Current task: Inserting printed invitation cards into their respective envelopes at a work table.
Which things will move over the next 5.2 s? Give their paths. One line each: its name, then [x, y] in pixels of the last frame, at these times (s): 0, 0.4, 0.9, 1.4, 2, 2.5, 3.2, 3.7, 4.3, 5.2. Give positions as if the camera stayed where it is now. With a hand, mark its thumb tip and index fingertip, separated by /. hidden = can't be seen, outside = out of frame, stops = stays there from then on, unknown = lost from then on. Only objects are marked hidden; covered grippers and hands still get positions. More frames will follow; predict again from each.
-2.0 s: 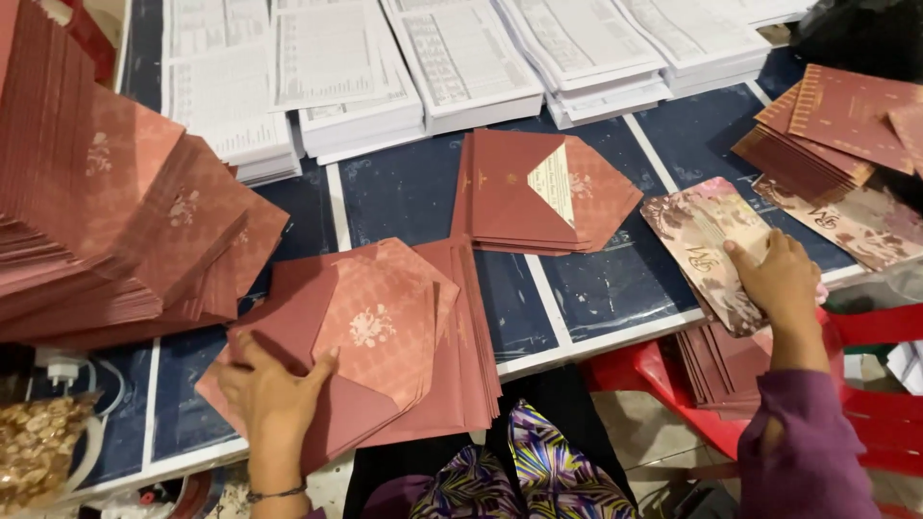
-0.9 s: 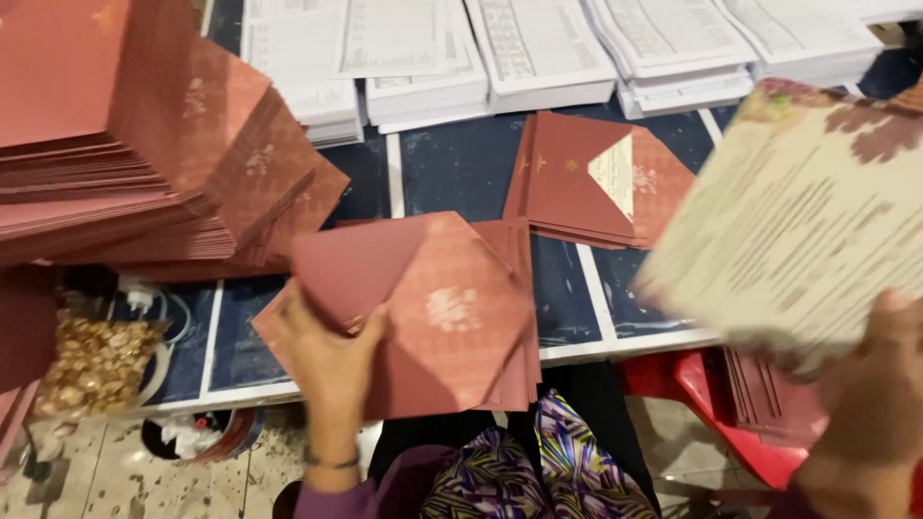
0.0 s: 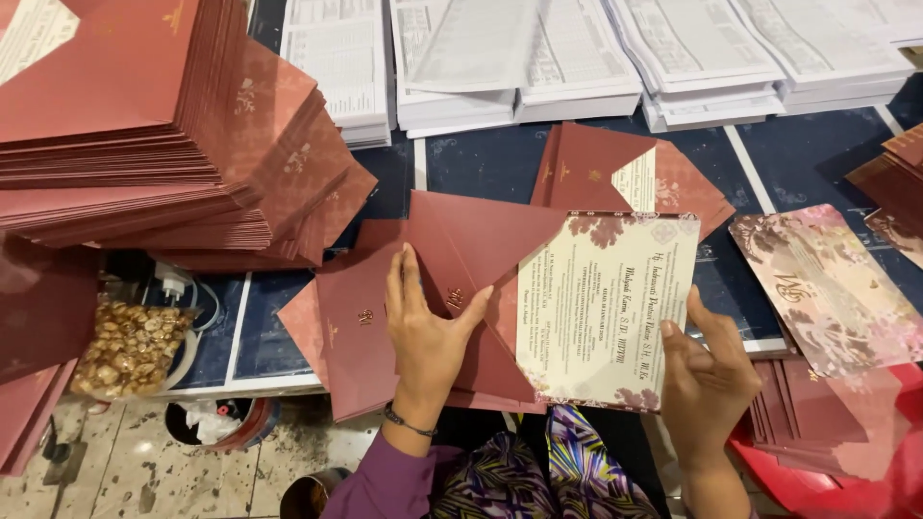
floral invitation card: [609, 310] [594, 307] [640, 266] [657, 195] [656, 186] [656, 186] [656, 186] hidden hidden hidden
maroon envelope: [476, 288] [507, 289] [592, 262] [641, 193] [636, 175] [636, 175] [636, 175] [636, 175] hidden hidden
floral invitation card: [825, 288] [825, 288] [825, 288] [825, 288] [845, 263] [655, 298] [628, 310] [610, 278] [773, 127] [674, 182]
maroon envelope: [356, 329] [356, 329] [356, 329] [411, 311] [438, 288] [494, 277] [509, 276] [601, 262] [715, 132] [666, 176]
maroon envelope: hidden hidden hidden hidden hidden hidden [414, 255] [435, 248] [486, 227] [476, 308]
left hand: [484, 293]/[407, 247] [523, 301]/[438, 249] [452, 283]/[423, 267] [386, 312]/[321, 287] [398, 286]/[327, 259] [487, 279]/[411, 234] [513, 293]/[440, 241] [500, 285]/[431, 240] [476, 293]/[427, 245] [448, 375]/[463, 325]
right hand: [668, 326]/[694, 299] [643, 325]/[666, 306] [671, 273]/[712, 253] [705, 208]/[749, 181] [823, 300]/[821, 300] [716, 339]/[739, 321] [691, 331]/[714, 307] [660, 286]/[666, 258] [784, 142]/[812, 92] [805, 279]/[858, 277]

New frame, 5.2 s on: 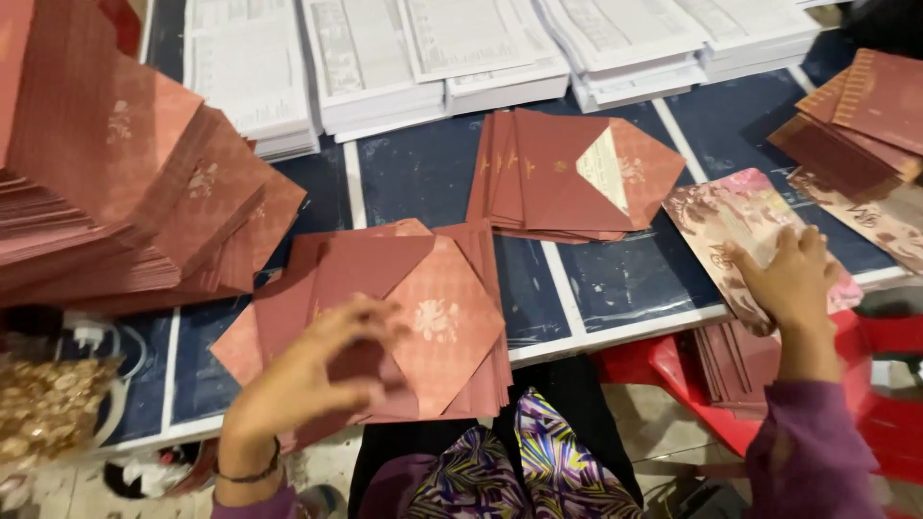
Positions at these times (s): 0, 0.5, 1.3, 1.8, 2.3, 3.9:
floral invitation card: [753, 238] [763, 246] [520, 311] [510, 310] [510, 307] [560, 169]
maroon envelope: [407, 317] [380, 314] [411, 267] [438, 264] [533, 273] [543, 171]
maroon envelope: hidden hidden [269, 364] [269, 364] [269, 364] [430, 305]
left hand: [383, 392]/[395, 337] [376, 306]/[294, 280] [412, 271]/[307, 248] [447, 275]/[346, 232] [492, 287]/[392, 240] [418, 288]/[318, 253]
right hand: [733, 244]/[783, 235] [707, 273]/[737, 256] [625, 304]/[663, 262] [616, 302]/[641, 273] [549, 307]/[576, 272] unknown

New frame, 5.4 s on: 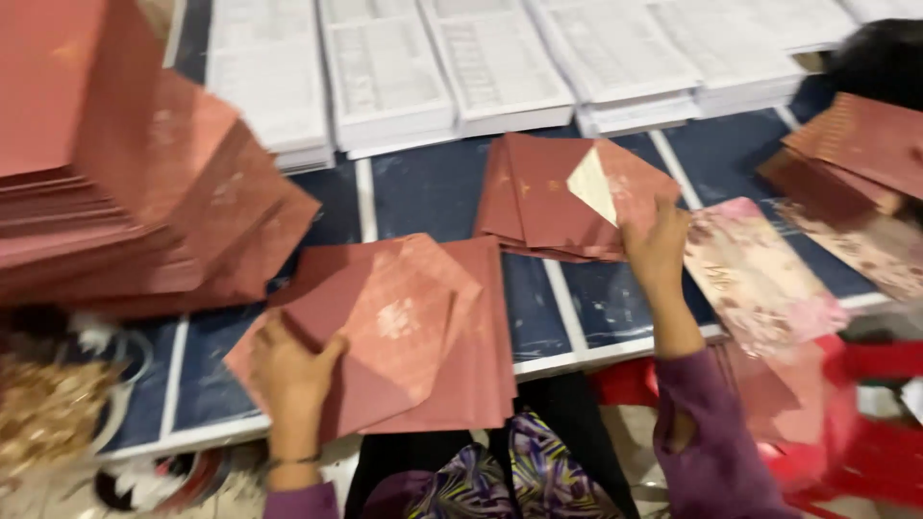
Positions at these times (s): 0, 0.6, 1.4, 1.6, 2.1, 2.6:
floral invitation card: [761, 274] [752, 268] [750, 266] [755, 260] [605, 287] [551, 324]
maroon envelope: [368, 334] [364, 353] [361, 351] [361, 341] [419, 316] [442, 309]
left hand: [344, 337]/[274, 316] [332, 343]/[264, 314] [328, 340]/[267, 311] [328, 337]/[262, 310] [416, 301]/[320, 271] [462, 311]/[374, 268]
right hand: [625, 213]/[660, 194] [710, 289]/[737, 290] [691, 294]/[739, 306] [732, 280]/[729, 294] [673, 326]/[676, 329] [599, 342]/[622, 301]

